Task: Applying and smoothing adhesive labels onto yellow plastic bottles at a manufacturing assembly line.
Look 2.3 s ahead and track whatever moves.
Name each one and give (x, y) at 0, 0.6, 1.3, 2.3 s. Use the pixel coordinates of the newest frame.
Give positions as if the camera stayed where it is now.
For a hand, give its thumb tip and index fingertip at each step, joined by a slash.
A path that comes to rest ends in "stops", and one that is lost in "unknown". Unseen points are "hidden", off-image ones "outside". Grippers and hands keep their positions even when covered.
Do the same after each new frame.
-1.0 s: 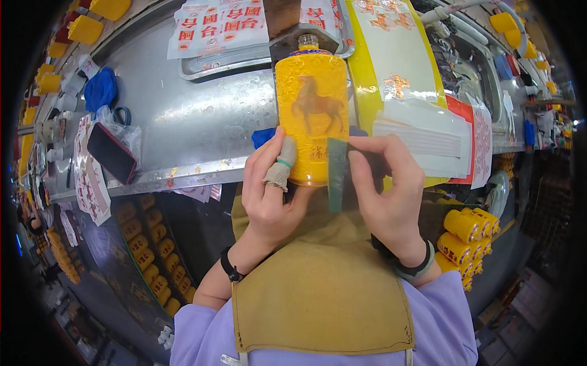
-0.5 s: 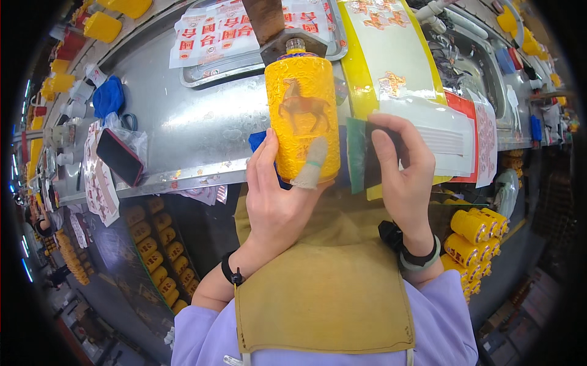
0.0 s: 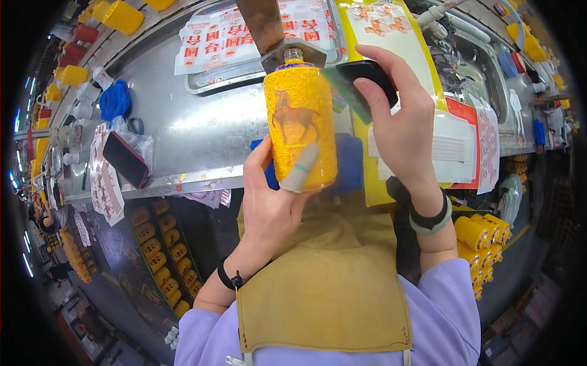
black and green squeegee: (360, 87) (362, 100) (295, 157) (313, 86)
left hand: (316, 188)/(305, 146) (337, 189)/(323, 117) (314, 171)/(272, 127) (326, 176)/(270, 117)
right hand: (361, 84)/(361, 56) (365, 97)/(371, 70) (315, 193)/(293, 182) (325, 116)/(306, 99)

